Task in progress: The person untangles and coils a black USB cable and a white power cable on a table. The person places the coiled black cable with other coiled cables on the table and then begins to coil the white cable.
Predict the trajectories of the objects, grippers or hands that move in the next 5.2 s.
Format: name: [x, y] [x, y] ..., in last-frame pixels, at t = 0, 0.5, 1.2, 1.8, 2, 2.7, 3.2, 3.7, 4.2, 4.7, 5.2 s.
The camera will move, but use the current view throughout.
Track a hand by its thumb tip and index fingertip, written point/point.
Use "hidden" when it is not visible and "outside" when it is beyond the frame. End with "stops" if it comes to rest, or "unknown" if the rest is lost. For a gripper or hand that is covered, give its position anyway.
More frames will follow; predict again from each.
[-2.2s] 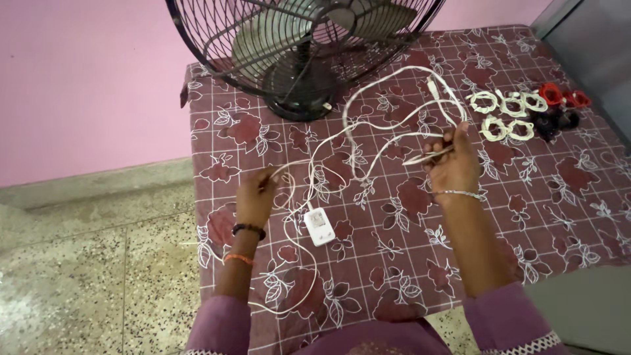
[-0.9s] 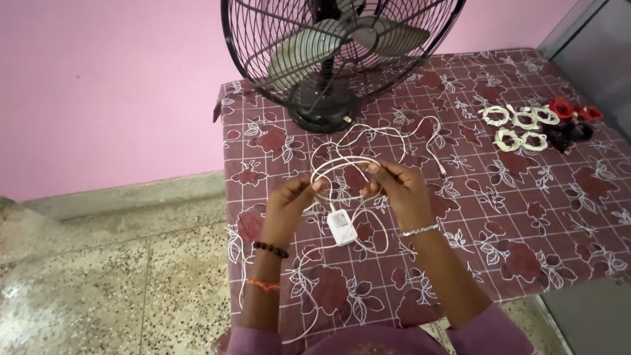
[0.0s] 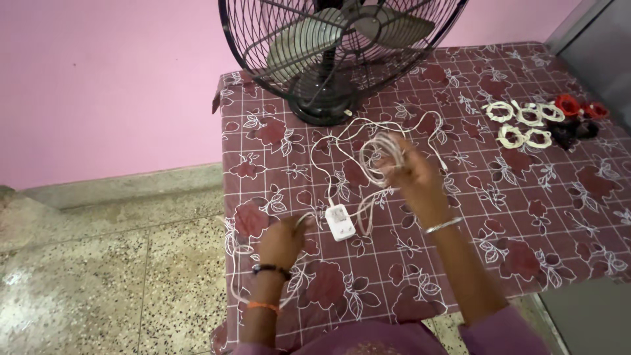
white cable: [378, 168] [381, 168] [377, 179] [380, 172] [380, 170] [387, 173] [359, 169] [388, 167] [344, 186] [356, 171] [375, 162]
left hand: [308, 218]/[305, 218] [317, 201]/[312, 193] [328, 185]/[327, 177] [320, 195]/[320, 182] [317, 196]/[318, 185] [308, 168]/[317, 167] [289, 175]/[300, 175] [311, 168]/[315, 161] [329, 169]/[324, 163] [332, 174]/[342, 171] [350, 168]/[357, 176]
right hand: [387, 167]/[390, 144] [407, 156]/[401, 153] [351, 202]/[343, 173] [400, 152]/[385, 156] [415, 145]/[399, 152] [336, 191]/[333, 197] [378, 166]/[368, 181] [348, 196]/[345, 189] [340, 195]/[337, 194] [345, 168]/[345, 166] [372, 157]/[363, 152]

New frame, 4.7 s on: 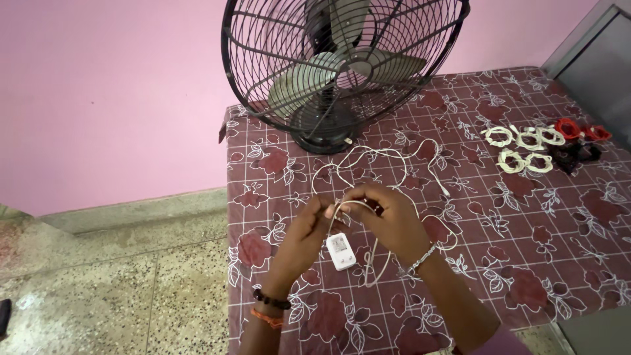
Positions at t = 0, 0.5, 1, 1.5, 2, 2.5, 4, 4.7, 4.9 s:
white cable: [355, 209] [374, 198] [402, 188] [395, 185] [402, 175] [409, 185] [372, 191] [385, 182] [378, 180]
left hand: [331, 212]/[341, 208] [349, 205]/[357, 212] [374, 182]/[385, 191] [376, 171]/[386, 175] [382, 168]/[394, 165] [389, 164]/[402, 165] [351, 169]/[356, 168] [364, 176]/[383, 177] [359, 173]/[381, 172]
right hand: [344, 207]/[344, 204] [371, 193]/[363, 188] [405, 174]/[395, 175] [399, 165]/[390, 165] [412, 151]/[397, 148] [419, 159]/[407, 157] [394, 213]/[390, 205] [388, 151]/[387, 147] [388, 151]/[386, 148]

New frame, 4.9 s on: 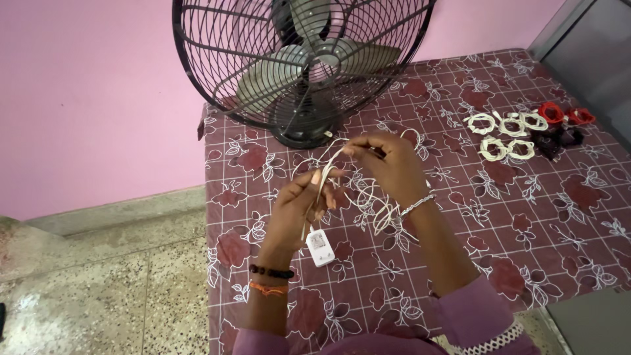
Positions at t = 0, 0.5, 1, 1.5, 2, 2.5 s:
white cable: [340, 182] [335, 184] [332, 181] [318, 173] [321, 185] [333, 173]
left hand: [319, 176]/[342, 174] [315, 173]/[333, 169] [315, 172]/[330, 152] [294, 155]/[300, 135] [306, 161]/[312, 144] [322, 173]/[341, 161]
right hand: [350, 152]/[349, 148] [349, 157]/[336, 167] [347, 159]/[334, 161] [343, 208]/[336, 201] [334, 201]/[336, 196] [338, 158]/[337, 149]

